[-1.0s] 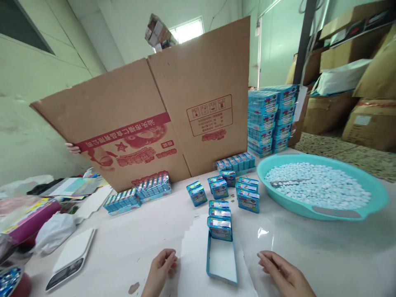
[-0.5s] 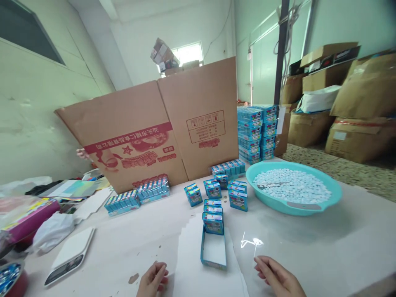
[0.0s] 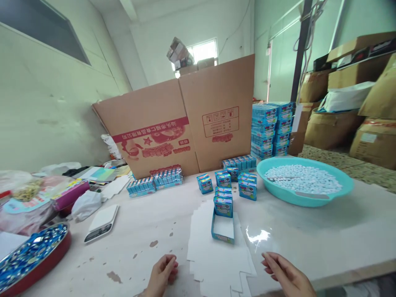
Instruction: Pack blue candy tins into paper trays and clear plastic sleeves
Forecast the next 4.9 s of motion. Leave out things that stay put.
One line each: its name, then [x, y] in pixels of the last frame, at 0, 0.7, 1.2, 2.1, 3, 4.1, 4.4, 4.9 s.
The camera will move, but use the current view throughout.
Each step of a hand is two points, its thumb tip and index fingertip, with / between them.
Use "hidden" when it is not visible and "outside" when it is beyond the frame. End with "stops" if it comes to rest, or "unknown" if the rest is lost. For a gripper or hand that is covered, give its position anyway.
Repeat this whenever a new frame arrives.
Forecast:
pair of blue candy tins: [205, 183] [205, 183] [207, 180] [224, 208] stops
single blue candy tin: [225, 181] [225, 181] [225, 181] [225, 181] hidden [224, 225] [224, 225] [220, 222]
left hand: [175, 256]/[176, 260] [192, 224]/[190, 215] [209, 184]/[204, 173] [228, 205]/[228, 183] unknown

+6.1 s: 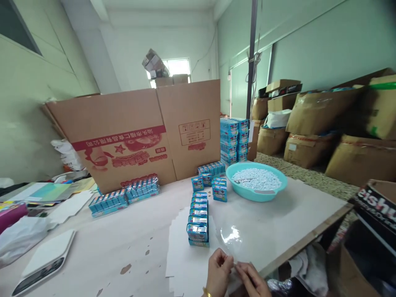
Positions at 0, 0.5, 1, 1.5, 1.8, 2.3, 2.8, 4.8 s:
blue paper tray with tins: [199, 223] [199, 223] [199, 223] [199, 223] [199, 223] [199, 223] [199, 223] outside
pair of blue candy tins: [198, 219] [198, 219] [198, 219] [198, 219] [198, 219] [198, 219] [198, 219] outside
single blue candy tin: [197, 232] [197, 232] [197, 232] [197, 232] [197, 232] [197, 232] [197, 232] outside
clear plastic sleeve: [233, 242] [234, 238] [240, 230] [233, 239] [234, 236] [230, 231] [221, 245] [192, 258]
left hand: [234, 253]/[227, 263] [233, 259]/[237, 257] [236, 256]/[236, 249] [245, 291]/[246, 280] outside/[251, 294] [246, 274]/[249, 272] outside outside
right hand: [239, 271]/[234, 269] [242, 270]/[238, 254] [259, 245]/[254, 234] [246, 259]/[238, 250] [253, 257]/[244, 249] [244, 252]/[236, 243] [222, 275]/[218, 265] [196, 282]/[191, 281]

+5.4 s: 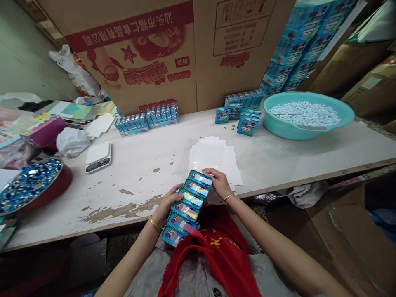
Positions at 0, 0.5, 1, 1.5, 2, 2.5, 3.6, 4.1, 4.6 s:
blue paper tray with tins: [187, 209] [191, 195] [186, 195] [186, 195] [186, 195] [186, 195] [172, 216] [164, 184] [162, 198]
pair of blue candy tins: [183, 218] [188, 201] [182, 200] [182, 200] [182, 200] [182, 200] [174, 221] [173, 182] [174, 194]
single blue candy tin: [173, 237] [183, 218] [177, 215] [177, 215] [177, 215] [177, 215] [179, 240] [186, 182] [187, 191]
clear plastic sleeve: [207, 163] [210, 156] [201, 154] [200, 150] [193, 150] [191, 153] [167, 210] [163, 181] [161, 195]
left hand: [184, 195]/[187, 184] [189, 181]/[193, 177] [186, 166]/[187, 164] [183, 163]/[183, 166] [176, 162]/[175, 167] [174, 172]/[174, 177] unknown
right hand: [206, 173]/[202, 174] [212, 168]/[205, 168] [210, 169]/[208, 174] [207, 167]/[206, 171] [200, 166]/[198, 170] [203, 175]/[204, 177] [195, 235]/[202, 241] [199, 173]/[201, 182] [189, 188]/[196, 196]

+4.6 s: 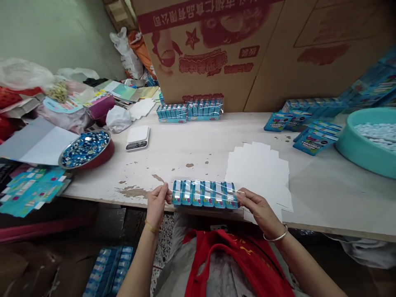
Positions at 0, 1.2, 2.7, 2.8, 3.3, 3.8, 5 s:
blue paper tray with tins: [204, 196] [202, 193] [199, 192] [199, 192] [198, 191] [203, 169] [240, 101]
pair of blue candy tins: [215, 195] [212, 193] [207, 191] [208, 191] [207, 190] [214, 166] [247, 99]
single blue candy tin: [231, 196] [229, 193] [223, 192] [224, 192] [222, 191] [232, 165] [258, 98]
clear plastic sleeve: [204, 192] [202, 190] [199, 190] [199, 190] [198, 188] [201, 166] [240, 100]
left hand: [167, 184]/[170, 194] [173, 182]/[170, 185] [165, 182]/[163, 186] [165, 182]/[162, 187] [164, 179]/[162, 183] [169, 153]/[166, 156] [226, 87]/[223, 88]
right hand: [238, 194]/[243, 206] [241, 182]/[240, 192] [233, 185]/[233, 195] [232, 185]/[232, 195] [232, 183]/[233, 193] [240, 148]/[244, 163] [262, 86]/[263, 87]

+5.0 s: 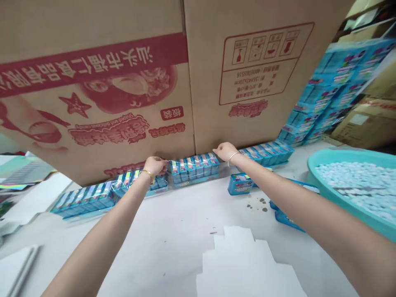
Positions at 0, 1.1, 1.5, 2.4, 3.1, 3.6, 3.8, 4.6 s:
blue paper tray with tins: [194, 169] [208, 184] stops
pair of blue candy tins: [202, 165] [218, 180] stops
single blue candy tin: [214, 162] [230, 173] stops
clear plastic sleeve: [194, 167] [205, 177] stops
white and blue flat tray blank: [247, 268] [241, 288] outside outside outside outside outside [223, 296]

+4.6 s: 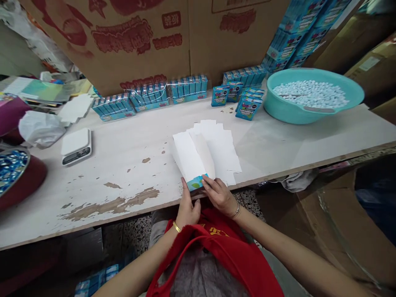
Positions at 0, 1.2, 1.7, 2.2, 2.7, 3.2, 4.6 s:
white and blue flat tray blank: [194, 160] hidden [210, 136] [197, 159] [196, 177] [196, 176] [196, 170]

